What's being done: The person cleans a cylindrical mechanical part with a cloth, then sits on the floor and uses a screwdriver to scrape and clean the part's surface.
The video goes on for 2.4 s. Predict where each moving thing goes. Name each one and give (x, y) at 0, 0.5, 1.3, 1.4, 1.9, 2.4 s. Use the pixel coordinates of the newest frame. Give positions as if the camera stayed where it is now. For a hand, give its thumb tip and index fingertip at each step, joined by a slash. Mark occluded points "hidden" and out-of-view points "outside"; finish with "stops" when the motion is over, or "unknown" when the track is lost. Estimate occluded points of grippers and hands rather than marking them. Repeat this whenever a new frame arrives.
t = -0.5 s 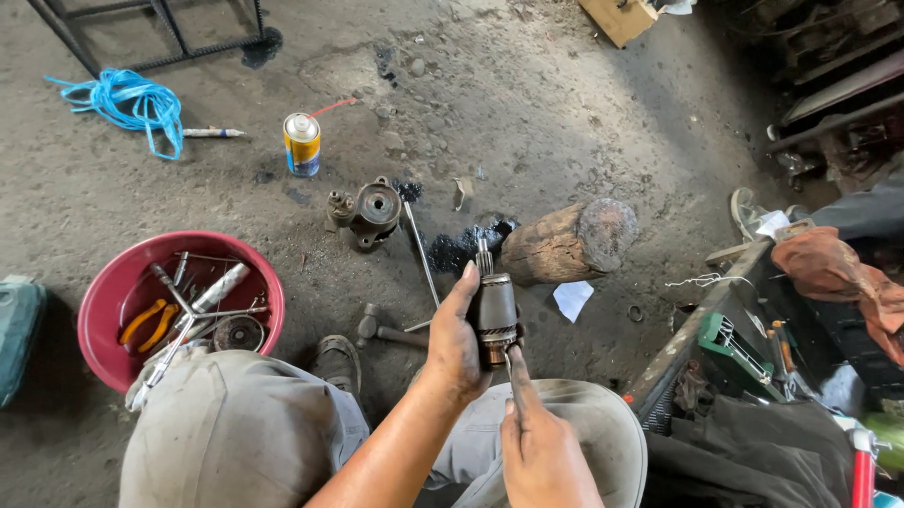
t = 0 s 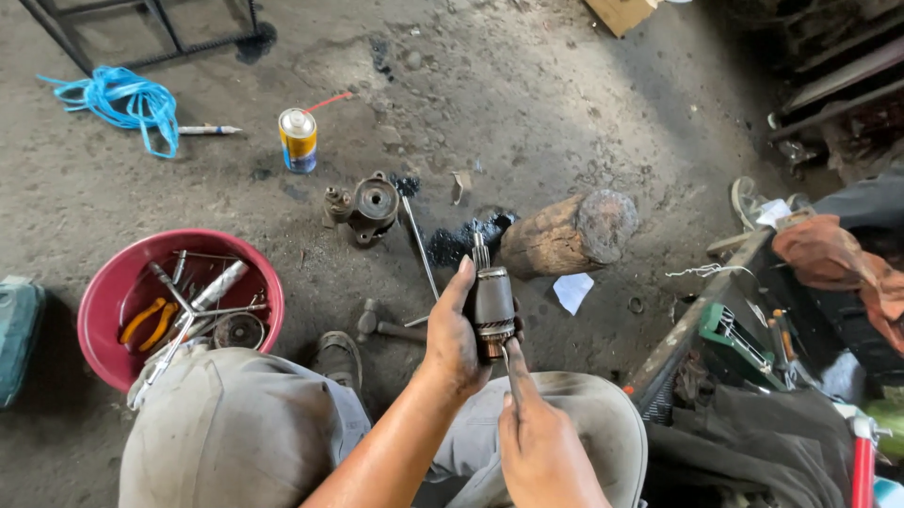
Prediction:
thin metal scraping tool: (511, 385) (511, 396) (533, 413) (533, 413) (529, 408) (525, 401)
right hand: (508, 415)/(514, 350) (507, 428)/(516, 362) (526, 435)/(533, 387) (525, 436)/(531, 385) (518, 426)/(525, 379) (517, 425)/(522, 374)

